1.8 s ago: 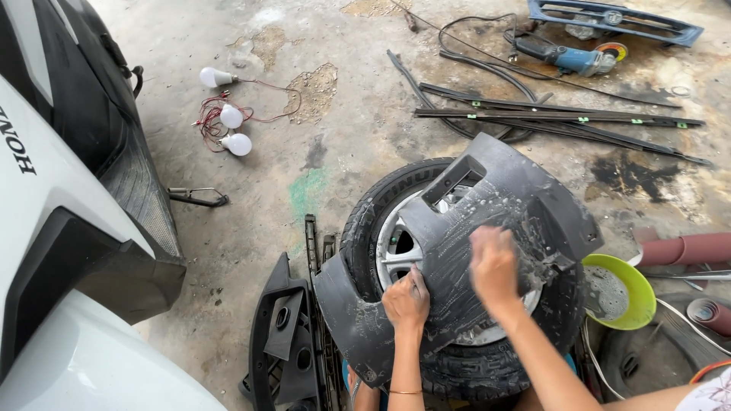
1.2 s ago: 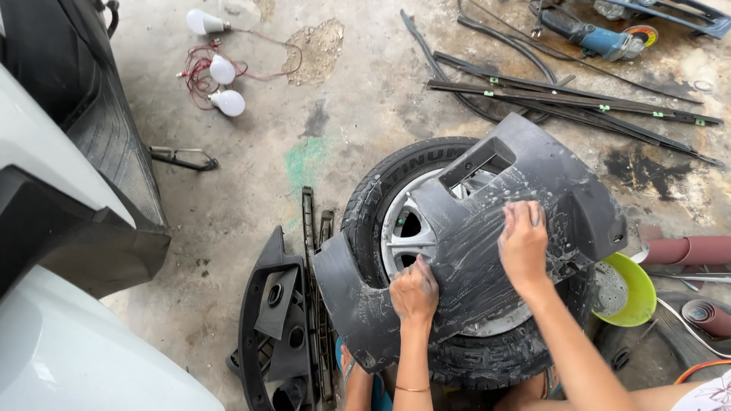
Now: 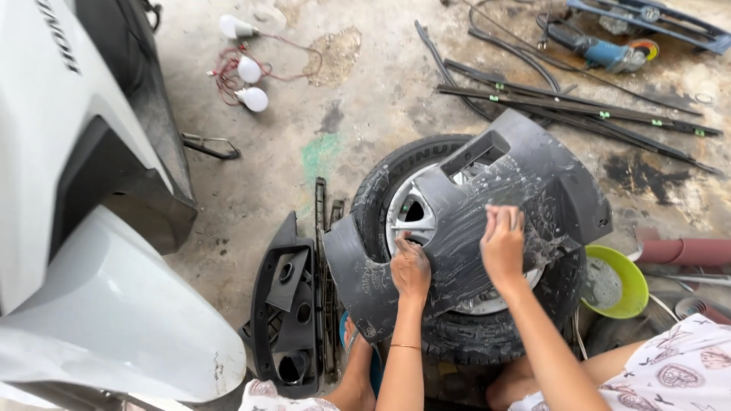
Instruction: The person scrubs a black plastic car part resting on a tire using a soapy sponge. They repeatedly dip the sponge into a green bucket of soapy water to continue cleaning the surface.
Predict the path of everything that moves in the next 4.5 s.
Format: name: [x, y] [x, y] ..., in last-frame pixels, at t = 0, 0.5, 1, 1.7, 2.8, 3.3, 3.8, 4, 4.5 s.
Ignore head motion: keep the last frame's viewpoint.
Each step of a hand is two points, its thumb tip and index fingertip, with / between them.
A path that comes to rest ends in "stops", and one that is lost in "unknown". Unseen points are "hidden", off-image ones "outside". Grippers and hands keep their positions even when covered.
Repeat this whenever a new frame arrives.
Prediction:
black plastic car panel: [473, 226] [474, 227] [472, 230] [464, 226] [458, 228] [458, 230] [459, 229] [460, 226] [459, 232]
small gray sanding pad: [504, 215] [487, 246] [433, 246] [434, 226] [456, 199] [449, 207] [423, 225] [483, 186] [426, 232]
left hand: [411, 242]/[407, 232] [409, 249]/[402, 230] [412, 246]/[415, 265] stops
right hand: [491, 214]/[490, 222] [484, 265]/[468, 244] [456, 269]/[423, 246] [442, 234]/[421, 238] [449, 212]/[447, 190] [438, 229]/[434, 202] [431, 239]/[413, 219] [480, 201]/[487, 174] [435, 245]/[418, 225]

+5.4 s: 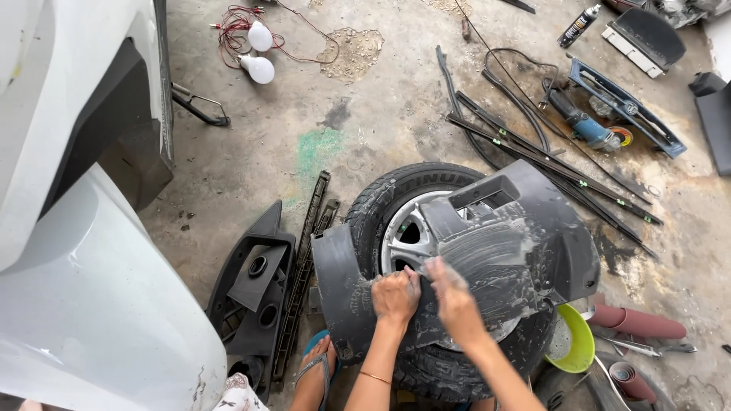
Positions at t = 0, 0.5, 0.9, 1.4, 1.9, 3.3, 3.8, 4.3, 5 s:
black plastic car panel: [464, 263] [465, 264] [466, 266] [474, 263] [474, 268] [474, 268] [503, 274] [506, 270] [502, 266]
small gray sanding pad: [439, 271] [518, 240] [540, 255] [493, 287] [459, 304] [545, 240] [476, 291] [474, 258] [496, 273]
left hand: [407, 272]/[407, 287] [408, 272]/[406, 288] [405, 271]/[402, 289] [405, 273]/[401, 292] [407, 275]/[399, 291] [406, 279]/[403, 295] [480, 300]/[460, 271] [455, 278]/[485, 247] [481, 293]/[514, 269]
right hand: [433, 283]/[433, 259] [507, 255]/[524, 229] [528, 268]/[550, 252] [477, 297]/[495, 271] [467, 325]/[454, 295] [525, 249]/[548, 221] [491, 287]/[485, 281] [531, 289]/[545, 292] [526, 282]/[538, 287]

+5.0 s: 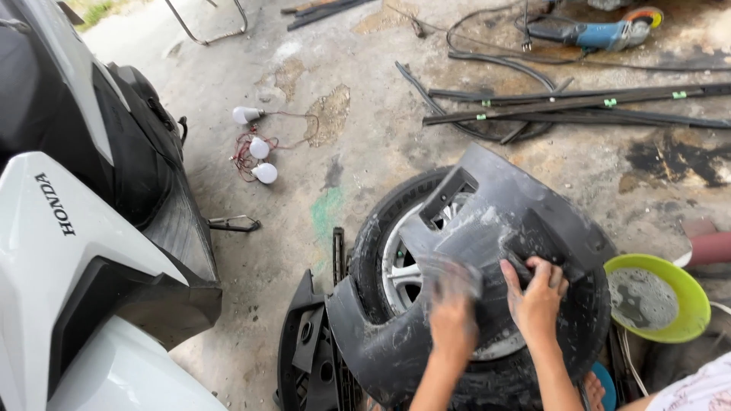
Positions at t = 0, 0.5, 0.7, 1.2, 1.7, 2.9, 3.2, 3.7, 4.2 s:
small gray sanding pad: [455, 276] [397, 266] [468, 286] [411, 253] [436, 266] [440, 253] [450, 253] [427, 238] [482, 253]
left hand: [452, 300]/[466, 267] [409, 271]/[402, 252] [474, 302]/[477, 274] [419, 264]/[415, 242] [433, 278]/[451, 260] [447, 271]/[440, 248] [458, 270]/[452, 242] [441, 250]/[434, 231] [481, 268]/[486, 241]

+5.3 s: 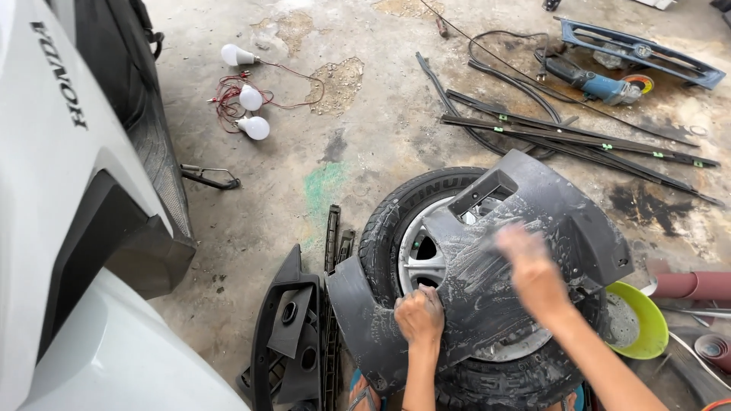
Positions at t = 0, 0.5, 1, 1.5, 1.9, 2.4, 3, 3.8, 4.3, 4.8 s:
black plastic car panel: [484, 265] [490, 269] [488, 271] [488, 271] [486, 268] [481, 269] [475, 272] [460, 267] stops
small gray sanding pad: [509, 240] [473, 251] [497, 234] [479, 244] [448, 274] [515, 248] [623, 260] [645, 330] [610, 320] [641, 312]
left hand: [422, 287]/[425, 306] [423, 287]/[427, 305] [420, 287]/[426, 307] [422, 287]/[426, 305] [426, 291]/[426, 303] [422, 289]/[426, 303] [452, 290]/[443, 270] [617, 313]/[612, 281] [612, 327]/[649, 303] [619, 319]/[657, 298]
right hand: [525, 256]/[487, 245] [474, 260]/[460, 240] [502, 240]/[480, 235] [487, 262]/[454, 248] [457, 288]/[439, 274] [520, 262]/[499, 241] [633, 278]/[633, 269] [649, 333]/[647, 333] [601, 313]/[631, 314] [633, 314]/[638, 311]

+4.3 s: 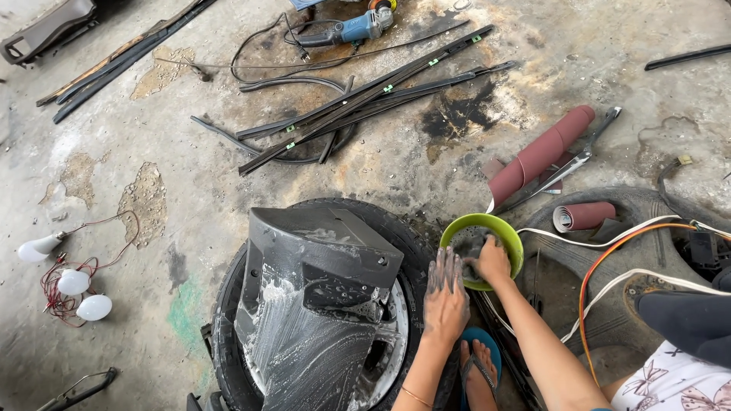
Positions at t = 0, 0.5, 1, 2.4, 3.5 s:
black plastic car panel: [311, 322] [311, 322] [311, 322] [311, 322] [325, 312]
small gray sanding pad: [475, 258] [487, 240] [496, 230] [288, 300] [246, 334]
left hand: [452, 292]/[457, 257] [462, 271]/[475, 233] [466, 268]/[462, 241] [246, 328]/[243, 317] [253, 395]/[278, 398]
right hand: [463, 259]/[490, 237] [481, 247]/[486, 238] [512, 216]/[518, 215] [292, 303]/[290, 281] [254, 354]/[244, 337]

